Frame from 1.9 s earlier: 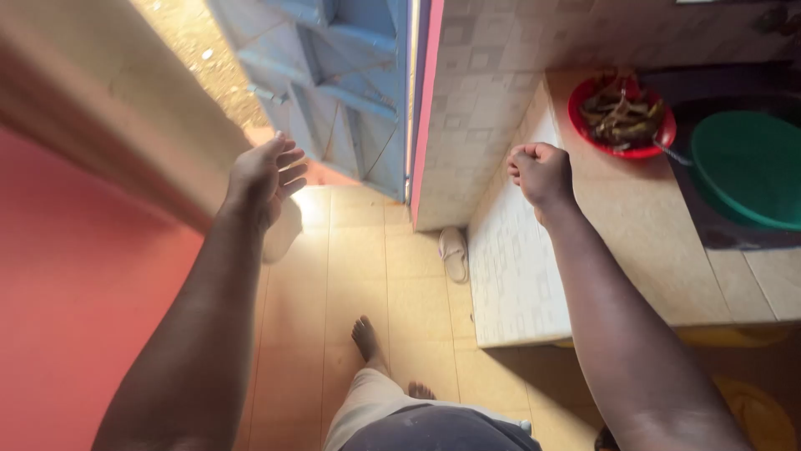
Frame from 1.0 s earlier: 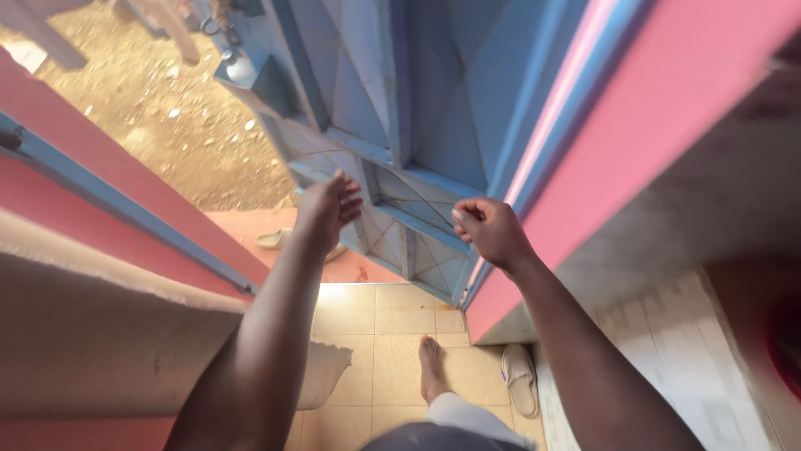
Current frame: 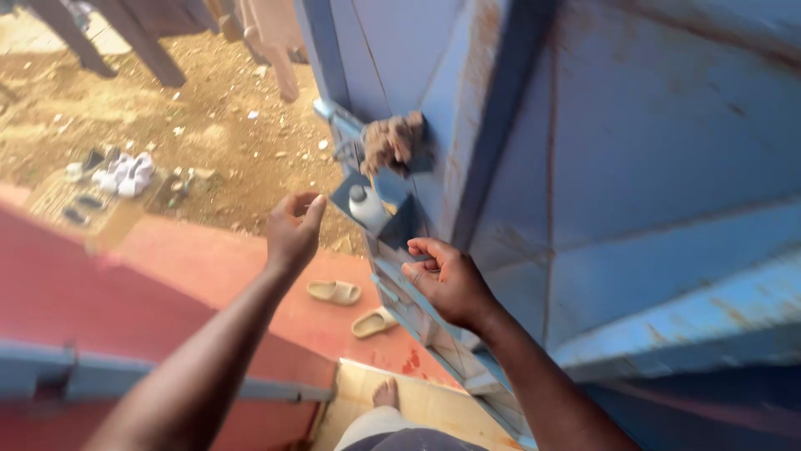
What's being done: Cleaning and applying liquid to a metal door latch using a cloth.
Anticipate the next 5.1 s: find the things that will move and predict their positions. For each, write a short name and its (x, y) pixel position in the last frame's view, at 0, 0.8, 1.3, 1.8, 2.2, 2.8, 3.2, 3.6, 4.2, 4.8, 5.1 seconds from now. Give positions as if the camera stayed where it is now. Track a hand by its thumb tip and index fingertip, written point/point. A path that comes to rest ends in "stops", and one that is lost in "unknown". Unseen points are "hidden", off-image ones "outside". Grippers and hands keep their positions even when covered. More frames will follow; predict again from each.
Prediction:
frayed beige cloth: (392, 142) (392, 123) (369, 134) (416, 183) (426, 192) (423, 179) (397, 167) (396, 162) (391, 167) (401, 173) (404, 172)
white plastic bottle with dark cap: (367, 208) (367, 208) (367, 208) (367, 208) (302, 120) (284, 84) (292, 118) (309, 135) (307, 138) (302, 91) (326, 115)
left hand: (321, 202)/(317, 200) (387, 147)/(380, 123) (365, 152)/(354, 127) (339, 141)/(320, 113) (354, 151)/(327, 127) (341, 122)/(303, 95) (310, 160)/(316, 111) (307, 159)/(335, 123) (300, 156)/(319, 135) (335, 125)/(304, 86) (351, 140)/(322, 103)
right hand: (406, 272)/(411, 247) (401, 227)/(399, 222) (372, 170)/(391, 106) (406, 171)/(420, 145) (415, 180)/(429, 168) (417, 165)/(424, 150) (397, 157)/(398, 138) (396, 151)/(389, 139) (400, 152)/(394, 142) (407, 160)/(404, 145) (406, 160)/(405, 145)

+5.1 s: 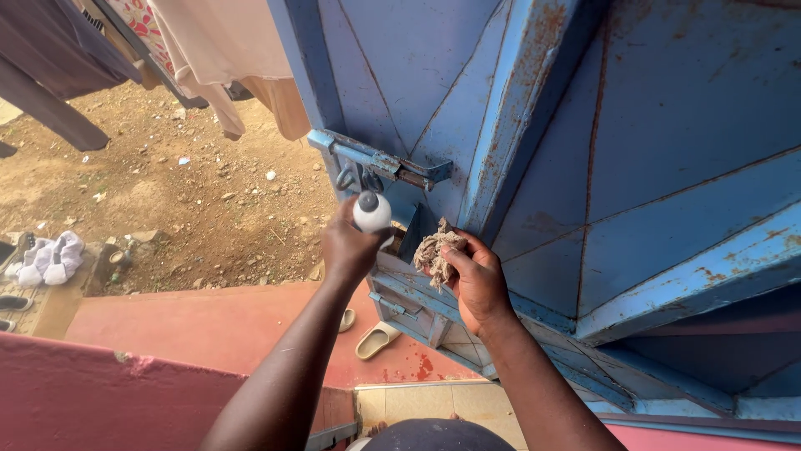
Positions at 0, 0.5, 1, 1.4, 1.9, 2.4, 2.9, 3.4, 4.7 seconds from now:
frayed beige cloth: (438, 252) (437, 244) (422, 223) (413, 200) (409, 171) (392, 168) (391, 170) (398, 185) (411, 198)
white plastic bottle with dark cap: (372, 213) (382, 229) stops
left hand: (391, 229)/(362, 196) (387, 244)/(369, 211) (438, 233)/(442, 229) (428, 198)/(432, 201) (391, 143)/(380, 149) (368, 153)/(375, 149) (367, 151)/(374, 148) (365, 151)/(372, 146) (388, 178)/(394, 148)
right hand: (446, 248)/(442, 231) (439, 244)/(442, 227) (428, 248)/(435, 207) (421, 226)/(430, 187) (424, 195)/(418, 164) (404, 198)/(384, 174) (402, 196)/(386, 177) (414, 195)/(398, 169) (414, 194)/(425, 184)

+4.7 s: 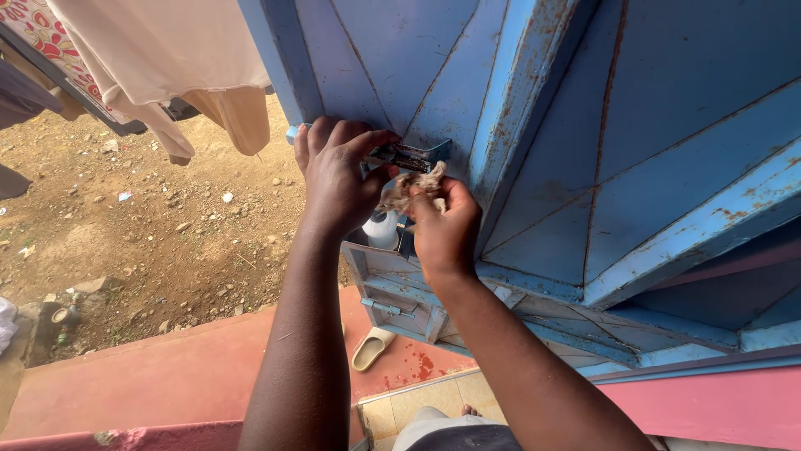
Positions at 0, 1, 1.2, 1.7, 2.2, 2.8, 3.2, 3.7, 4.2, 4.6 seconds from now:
frayed beige cloth: (413, 188) (444, 158) (441, 163) (441, 186) (447, 163) (341, 182) (377, 154) (343, 173) (365, 196) (374, 192)
left hand: (389, 171)/(392, 139) (386, 164)/(392, 138) (384, 166)/(392, 140) (383, 166)/(391, 140) (384, 171)/(375, 162) (340, 193)/(350, 185) (362, 167)/(364, 143) (341, 190)/(338, 169) (370, 197)/(377, 189) (377, 192)/(378, 185)
right hand: (415, 184)/(424, 173) (448, 178)/(461, 148) (437, 195)/(449, 154) (439, 201)/(449, 177) (443, 185)/(461, 154) (413, 172)/(406, 143) (412, 177)/(403, 153) stops

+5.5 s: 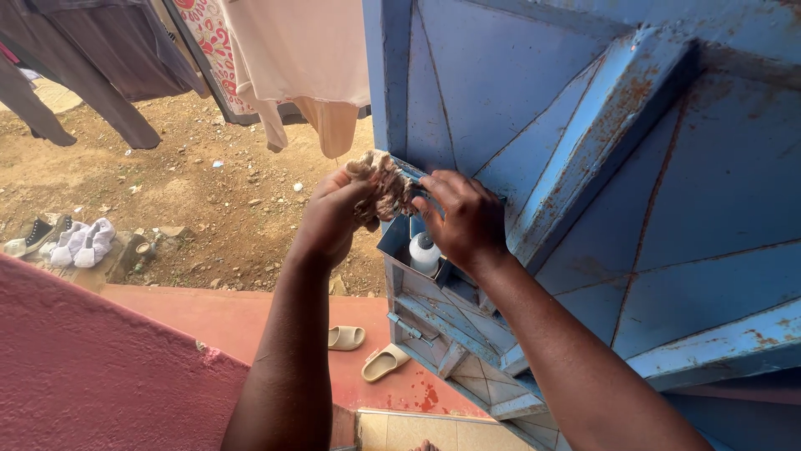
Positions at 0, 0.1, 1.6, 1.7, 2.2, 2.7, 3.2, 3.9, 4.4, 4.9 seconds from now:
frayed beige cloth: (380, 188) (392, 172) (447, 131) (443, 125) (418, 139) (412, 184) (403, 176) (404, 192) (406, 191) (383, 198)
blue sliding latch with loop handle: (412, 182) (422, 184) (465, 171) (462, 170) (440, 166) (436, 174) (435, 173) (433, 173) (431, 175) (425, 176)
left hand: (372, 180)/(381, 179) (381, 170)/(390, 168) (461, 154)/(459, 128) (458, 157)/(457, 127) (412, 151)/(414, 143) (408, 201)/(406, 192) (409, 178)/(406, 179) (400, 190)/(402, 186) (406, 189)/(410, 188) (377, 195)/(374, 195)
right hand: (421, 201)/(427, 179) (424, 184)/(430, 176) (447, 195)/(446, 178) (447, 195)/(446, 178) (438, 191)/(442, 185) (437, 191)/(438, 172) (435, 192)/(439, 170) (434, 194)/(439, 173) (434, 193)/(440, 172) (443, 207)/(443, 181)

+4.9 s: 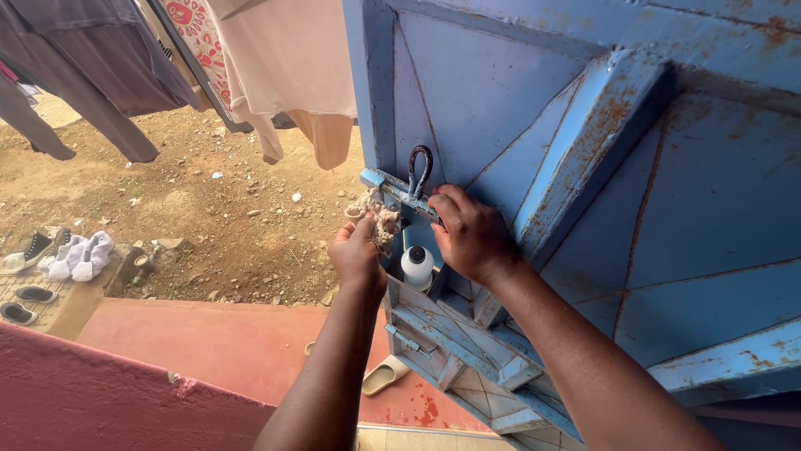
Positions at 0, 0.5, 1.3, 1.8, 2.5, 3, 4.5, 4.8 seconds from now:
frayed beige cloth: (374, 217) (368, 218) (366, 209) (388, 197) (376, 220) (454, 216) (471, 256) (473, 257)
blue sliding latch with loop handle: (412, 199) (415, 202) (420, 203) (425, 203) (430, 208) stops
left hand: (368, 214)/(365, 214) (361, 216)/(363, 214) (367, 214)/(369, 210) (391, 197)/(384, 193) (373, 216)/(371, 215) (444, 224)/(445, 213) (462, 260)/(460, 256) (425, 187)/(413, 179)
right hand: (433, 227)/(433, 201) (450, 236)/(457, 228) (457, 230)/(463, 225) (460, 228)/(466, 224) (476, 256)/(473, 230) (464, 269)/(485, 245) (465, 277)/(485, 252) (479, 265)/(491, 246)

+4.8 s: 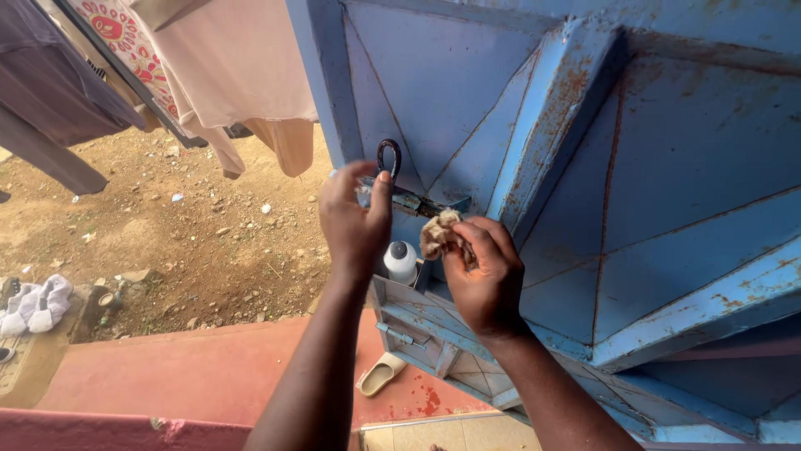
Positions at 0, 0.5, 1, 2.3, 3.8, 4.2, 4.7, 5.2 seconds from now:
frayed beige cloth: (442, 234) (420, 211) (420, 246) (429, 225) (408, 221) (401, 198) (395, 193) (399, 185)
blue sliding latch with loop handle: (399, 197) (393, 187) (390, 192) (389, 193) (381, 192) (376, 192) (374, 189) (377, 184)
left hand: (385, 174)/(372, 169) (388, 174)/(371, 161) (384, 176)/(367, 162) (380, 185)/(371, 176) (366, 176)/(374, 175) (363, 184)/(373, 184) (363, 187)/(366, 180) (365, 222)/(372, 216)
right hand: (449, 241)/(457, 221) (421, 236)/(410, 218) (435, 256)/(431, 239) (440, 238)/(445, 221) (411, 242)/(404, 227) (424, 207)/(416, 186) (397, 203)/(403, 179) (407, 182)/(411, 168)

